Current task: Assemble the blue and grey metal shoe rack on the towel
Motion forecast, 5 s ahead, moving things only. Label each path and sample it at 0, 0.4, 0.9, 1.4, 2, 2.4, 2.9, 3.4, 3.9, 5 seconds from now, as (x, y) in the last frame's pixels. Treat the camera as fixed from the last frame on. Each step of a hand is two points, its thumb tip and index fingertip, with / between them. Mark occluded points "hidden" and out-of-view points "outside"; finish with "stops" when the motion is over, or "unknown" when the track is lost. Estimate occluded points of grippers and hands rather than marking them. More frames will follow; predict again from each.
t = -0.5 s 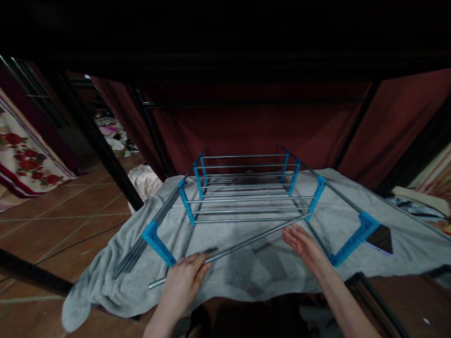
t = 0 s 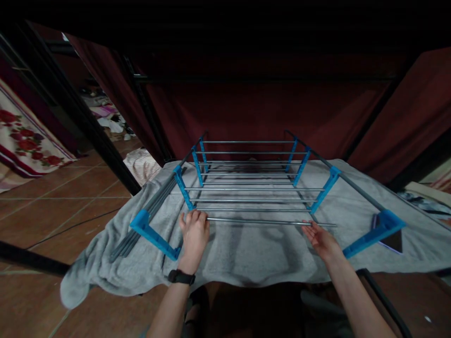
grey metal rod: (259, 222) (259, 221) (253, 221) (248, 218) (246, 215) (246, 215) (242, 213) (231, 210) (218, 202) (221, 150)
left hand: (207, 220)/(210, 219) (202, 217)/(195, 212) (196, 213)/(197, 212) (219, 211)/(217, 211) (237, 213)/(235, 210) (239, 212)/(237, 210) (239, 212)/(237, 210) (243, 213)/(241, 210) (247, 216)/(246, 214) (241, 218)/(243, 213)
right hand: (310, 225)/(312, 223) (304, 224)/(305, 221) (315, 228)/(319, 224) (316, 231)/(315, 226) (312, 230)/(313, 228) (311, 229)/(311, 228) (305, 233)/(302, 227) (290, 232)/(288, 228) (274, 234)/(271, 234) (267, 233)/(262, 231)

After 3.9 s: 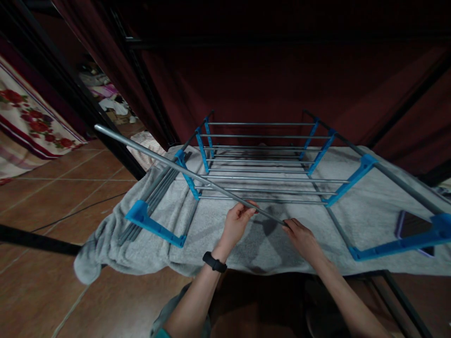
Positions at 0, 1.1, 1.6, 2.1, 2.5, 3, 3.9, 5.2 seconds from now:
grey metal rod: (224, 192) (229, 132) (296, 156) (280, 185) (267, 198) (263, 210) (266, 212) (268, 210)
left hand: (257, 210)/(256, 207) (250, 211)/(252, 206) (232, 209)/(237, 208) (214, 216)/(223, 213) (211, 215)/(219, 213) (213, 216)/(221, 213) (210, 215)/(217, 212) (204, 206)/(200, 202)
right hand: (284, 228)/(281, 227) (277, 227)/(271, 224) (296, 217)/(292, 213) (303, 213)/(299, 210) (305, 212)/(303, 207) (315, 210)/(313, 207) (318, 210)/(321, 215) (323, 214)/(324, 215)

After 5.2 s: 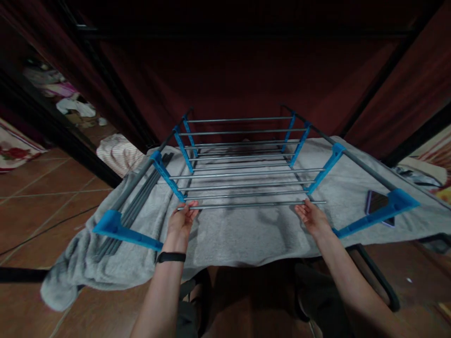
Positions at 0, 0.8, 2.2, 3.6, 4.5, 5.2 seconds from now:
grey metal rod: (254, 205) (255, 205) (242, 204) (258, 204) stops
left hand: (189, 208)/(185, 205) (196, 207)/(197, 205) (196, 206)/(195, 206) (199, 204)/(199, 208) (213, 207)/(211, 206) (216, 206)/(216, 207)
right hand: (304, 202)/(305, 203) (308, 204)/(308, 202) (309, 201)/(311, 200) (303, 204)/(305, 201) (294, 205)/(294, 203) (285, 202)/(286, 203)

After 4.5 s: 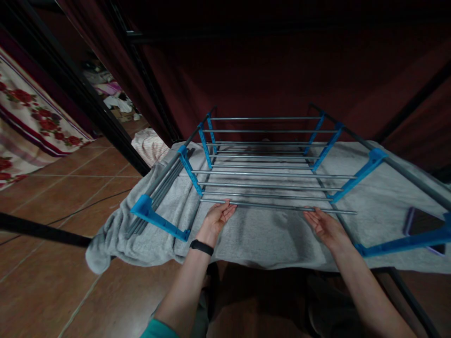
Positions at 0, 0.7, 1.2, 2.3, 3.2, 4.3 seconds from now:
grey metal rod: (276, 206) (275, 206) (271, 205) (233, 191) (216, 174) (298, 138)
left hand: (230, 203)/(227, 202) (233, 202)/(233, 203) (245, 200)/(244, 200) (246, 195)/(241, 191) (246, 195)/(245, 192) (245, 200)/(249, 197)
right hand: (315, 212)/(316, 210) (306, 208)/(307, 209) (303, 208)/(304, 209) (301, 215)/(305, 214) (284, 222)/(283, 218) (293, 217)/(290, 214)

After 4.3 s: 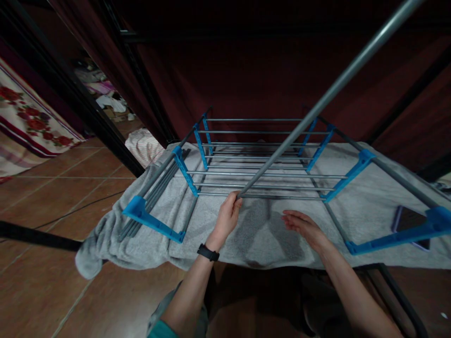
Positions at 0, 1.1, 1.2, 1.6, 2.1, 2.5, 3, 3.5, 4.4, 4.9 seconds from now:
grey metal rod: (290, 139) (260, 199) (258, 201) (257, 209) (264, 209) (266, 208) (266, 207) stops
left hand: (240, 200)/(243, 197) (228, 208)/(233, 206) (227, 209)/(232, 207) (226, 212)/(232, 211) (215, 210)/(219, 208) (205, 208)/(207, 207) (204, 203)/(202, 199) (200, 199)/(195, 196) (208, 200)/(208, 197) (214, 200)/(213, 197)
right hand: (287, 216)/(284, 214) (303, 211)/(301, 206) (305, 210)/(304, 205) (318, 208)/(319, 207) (326, 213)/(333, 211) (328, 213)/(340, 210) (329, 215)/(341, 210) (327, 215)/(337, 210) (327, 214)/(330, 212) (319, 212)/(322, 210)

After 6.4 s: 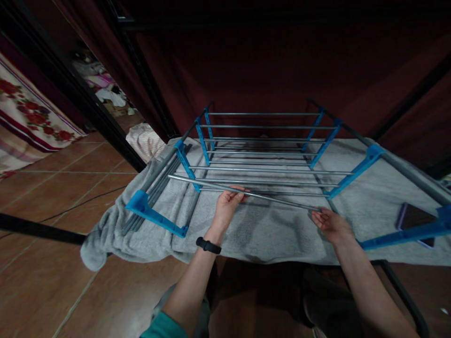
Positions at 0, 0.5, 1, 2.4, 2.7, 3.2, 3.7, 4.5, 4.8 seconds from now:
grey metal rod: (249, 193) (246, 193) (233, 186) (300, 139) (272, 178) (253, 198) (249, 200) (251, 199) (253, 196)
left hand: (245, 193)/(243, 190) (249, 193)/(248, 191) (251, 193)/(252, 191) (237, 193)/(241, 187) (228, 196)/(235, 191) (221, 202)/(231, 198) (219, 204)/(230, 199) (212, 201)/(218, 197) (206, 194)/(205, 188)
right hand: (320, 212)/(323, 210) (317, 213)/(318, 211) (305, 210)/(303, 211) (290, 211)/(287, 207) (297, 209)/(295, 204) (307, 207)/(306, 204) (315, 204)/(312, 199) (322, 204)/(325, 205) (326, 205)/(328, 206)

